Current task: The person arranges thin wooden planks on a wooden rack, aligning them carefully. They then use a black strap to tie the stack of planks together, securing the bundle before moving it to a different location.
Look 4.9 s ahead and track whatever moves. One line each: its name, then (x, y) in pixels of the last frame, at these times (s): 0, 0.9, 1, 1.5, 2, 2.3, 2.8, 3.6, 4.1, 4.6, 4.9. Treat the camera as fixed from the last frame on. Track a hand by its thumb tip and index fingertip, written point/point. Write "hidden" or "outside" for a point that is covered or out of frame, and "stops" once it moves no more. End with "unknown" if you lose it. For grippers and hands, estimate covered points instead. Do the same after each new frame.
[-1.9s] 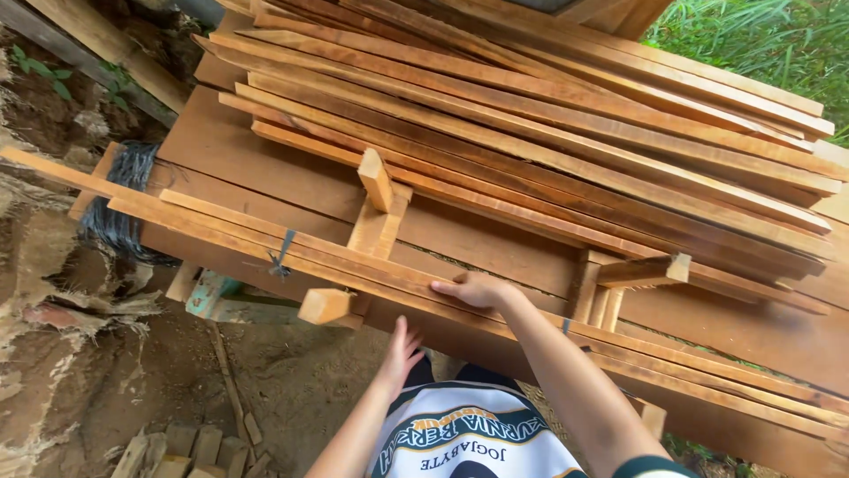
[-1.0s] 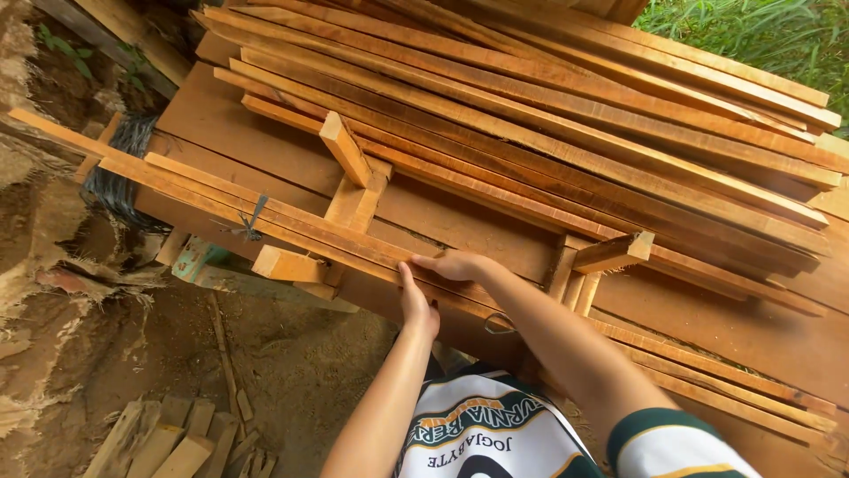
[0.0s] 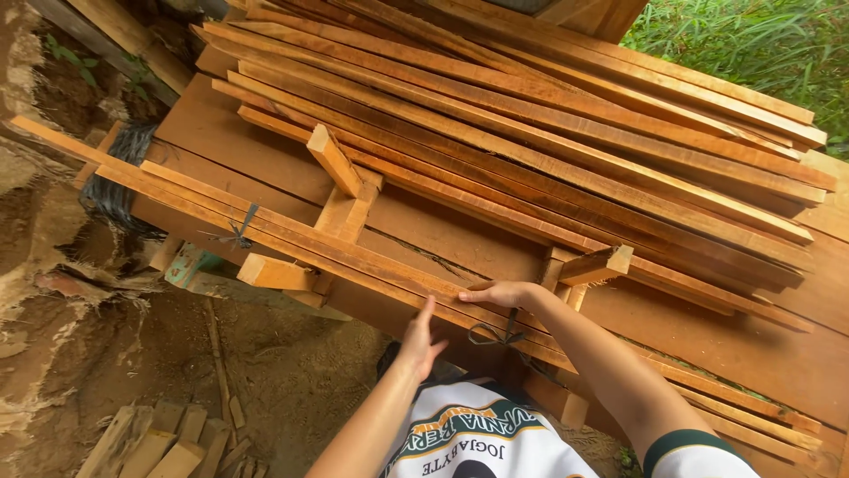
tied bundle of thin wooden planks: (418, 288) (408, 233) (410, 225) (412, 223) (410, 215) (411, 221) (420, 232) (434, 236) (428, 228) (390, 207) (370, 206)
left hand: (433, 289)/(421, 309) (377, 205)/(374, 229) (378, 197)/(378, 221) (394, 206)/(396, 233) (450, 265)/(457, 202) (436, 268)/(459, 211) (454, 285)/(471, 227) (534, 285)/(514, 263) (494, 289)/(517, 239) (358, 233)/(362, 254) (320, 183)/(339, 218)
right hand: (458, 296)/(466, 294) (460, 281)/(480, 229) (462, 277)/(483, 225) (472, 284)/(488, 221) (478, 279)/(475, 290) (523, 246)/(501, 275) (538, 257)/(515, 286) (556, 269)/(533, 286) (548, 265)/(529, 303) (403, 217)/(412, 202) (371, 190)/(399, 197)

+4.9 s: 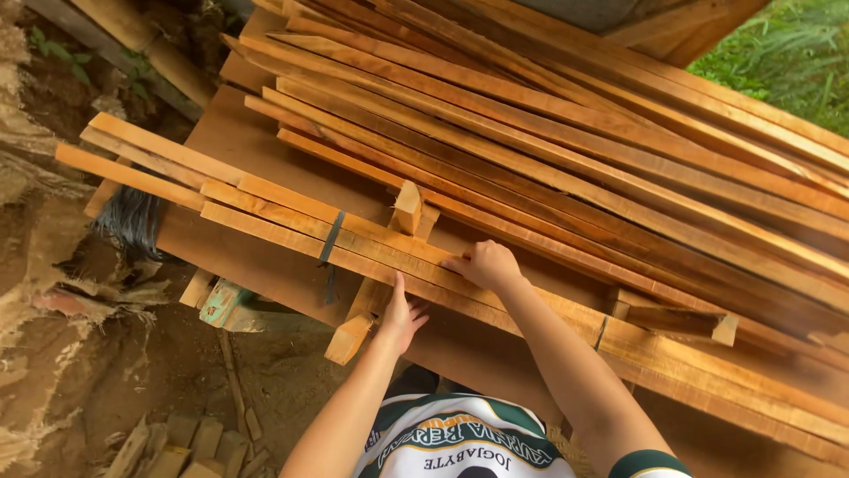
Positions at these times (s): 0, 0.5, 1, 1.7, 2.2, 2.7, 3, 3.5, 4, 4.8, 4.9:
tied bundle of thin wooden planks: (444, 279) (431, 282) (439, 280) (456, 326) (450, 333) (487, 360) (504, 376) (512, 371) (482, 372) (426, 337) (428, 335)
left hand: (398, 263)/(405, 286) (391, 253)/(409, 271) (413, 277)/(411, 298) (464, 367)/(483, 306) (462, 361)/(476, 323) (598, 395)/(572, 366) (623, 418)/(579, 399) (627, 432)/(602, 388) (444, 350)/(455, 371) (378, 298)/(410, 308) (392, 294)/(415, 309)
right hand: (447, 263)/(470, 264) (431, 273)/(452, 282) (480, 287)/(499, 290) (487, 371)/(506, 326) (479, 379)/(503, 336) (604, 423)/(587, 431) (656, 434)/(606, 434) (686, 429)/(605, 410) (524, 385)/(521, 372) (409, 328)/(422, 322) (410, 325)/(424, 317)

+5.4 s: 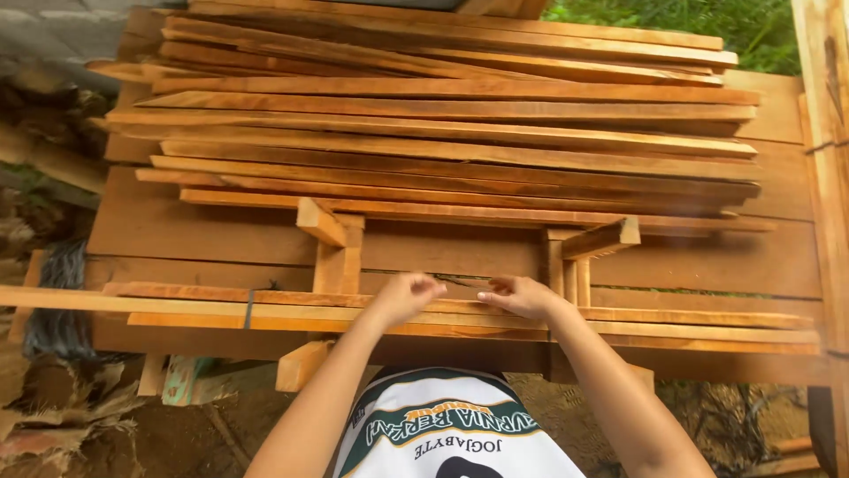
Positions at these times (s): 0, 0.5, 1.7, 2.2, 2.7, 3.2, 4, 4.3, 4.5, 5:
tied bundle of thin wooden planks: (418, 317) (433, 313) (439, 316) (438, 318) (444, 325) (443, 323) (438, 328) (441, 334) (445, 331) (448, 337)
left hand: (442, 292)/(439, 289) (452, 314)/(429, 296) (437, 349)/(444, 287) (433, 348)/(443, 289) (435, 359)/(443, 299) (434, 351)/(442, 292) (508, 328)/(492, 294) (546, 355)/(524, 304) (541, 369)/(530, 307) (495, 381)/(498, 310)
right hand: (480, 298)/(493, 288) (486, 301)/(501, 299) (496, 360)/(510, 290) (504, 359)/(508, 297) (501, 367)/(508, 305) (501, 360)/(509, 301) (551, 345)/(535, 360) (594, 322)/(547, 334) (589, 330)/(550, 333) (524, 366)/(530, 347)

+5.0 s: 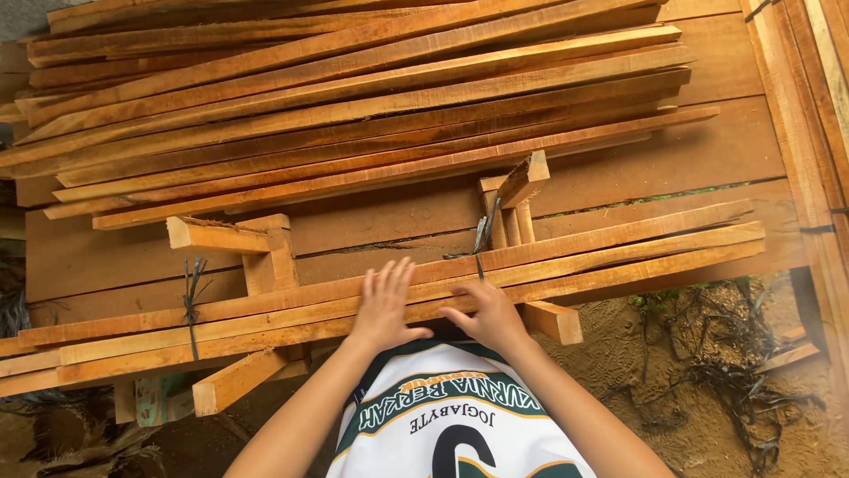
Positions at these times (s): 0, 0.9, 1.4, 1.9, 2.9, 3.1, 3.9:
tied bundle of thin wooden planks: (365, 305) (356, 307) (350, 306) (352, 304) (335, 292) (327, 292) (640, 308)
left hand: (428, 336)/(413, 264) (372, 320)/(369, 322) (298, 291)/(327, 308) (308, 310)/(341, 303) (295, 300)/(330, 287) (281, 298)/(326, 284) (653, 310)/(648, 309)
right hand: (447, 313)/(452, 293) (381, 297)/(405, 274) (365, 285)/(406, 280) (379, 284)/(410, 271) (384, 263)/(429, 256) (397, 260)/(447, 253) (792, 349)/(758, 343)

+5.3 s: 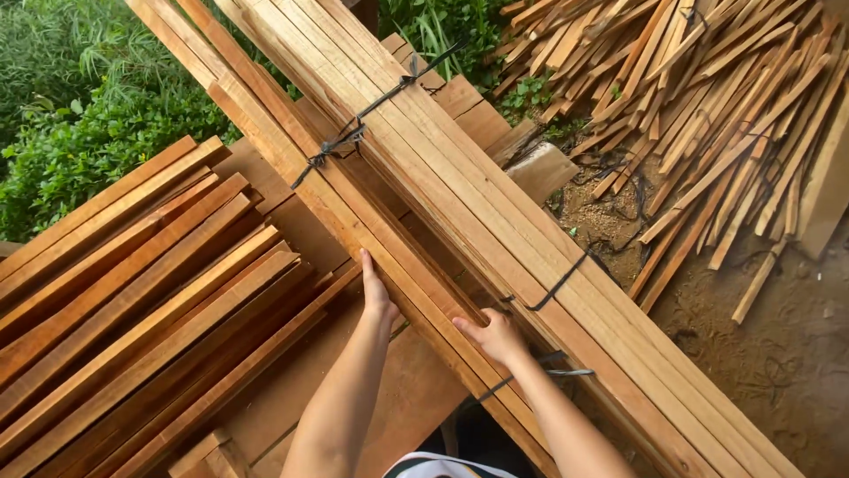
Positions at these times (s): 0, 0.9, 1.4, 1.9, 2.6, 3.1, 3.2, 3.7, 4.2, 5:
tied bundle of thin wooden planks: (405, 272) (402, 269) (418, 276) (421, 277) (422, 280) (416, 277) (415, 278) (419, 269) (429, 271) (423, 241)
left hand: (361, 248)/(381, 257) (384, 239)/(381, 269) (400, 265)/(386, 268) (390, 268)/(379, 267) (422, 276)/(394, 278) (418, 288)/(394, 284) (421, 287)/(393, 283) (419, 286)/(404, 287) (424, 285)/(420, 282) (447, 325)/(482, 287)
right hand: (458, 322)/(478, 322) (441, 337)/(467, 308) (445, 356)/(469, 300) (450, 352)/(464, 298) (443, 356)/(476, 301) (449, 358)/(475, 303) (448, 358)/(474, 303) (463, 367)/(449, 370) (493, 354)/(469, 353) (482, 358)/(502, 312)

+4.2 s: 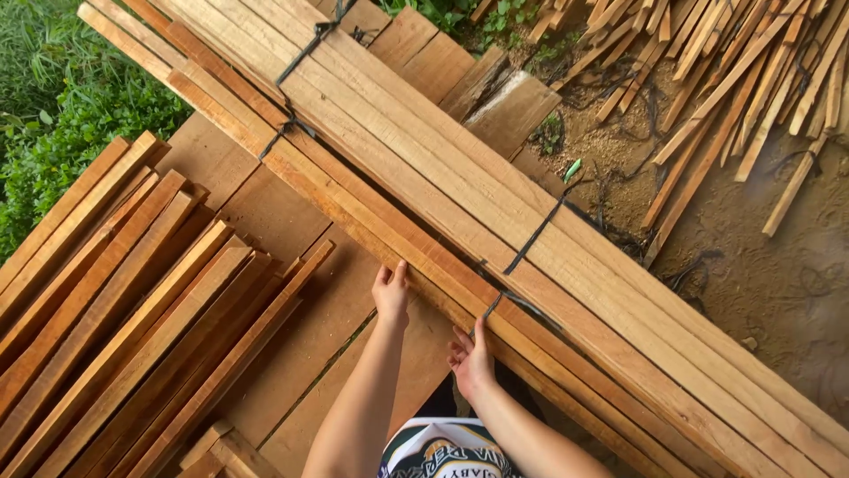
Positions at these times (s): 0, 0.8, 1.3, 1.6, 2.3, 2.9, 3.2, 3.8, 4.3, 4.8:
tied bundle of thin wooden planks: (405, 248) (390, 219) (422, 226) stops
wooden rack with two angled posts: (223, 455) (223, 455) (223, 455) (223, 455) (223, 455) (223, 455) outside outside outside outside
left hand: (400, 264)/(398, 260) (434, 300)/(462, 255) (465, 309)/(449, 260) (455, 337)/(425, 303) outside outside outside outside outside outside
right hand: (484, 322)/(462, 323) (475, 326)/(487, 277) (481, 324)/(496, 288) (498, 346)/(507, 303) outside/(327, 464) outside/(196, 470) (238, 442)/(236, 426) (222, 463)/(222, 458) (205, 471)/(206, 469) outside/(192, 472)

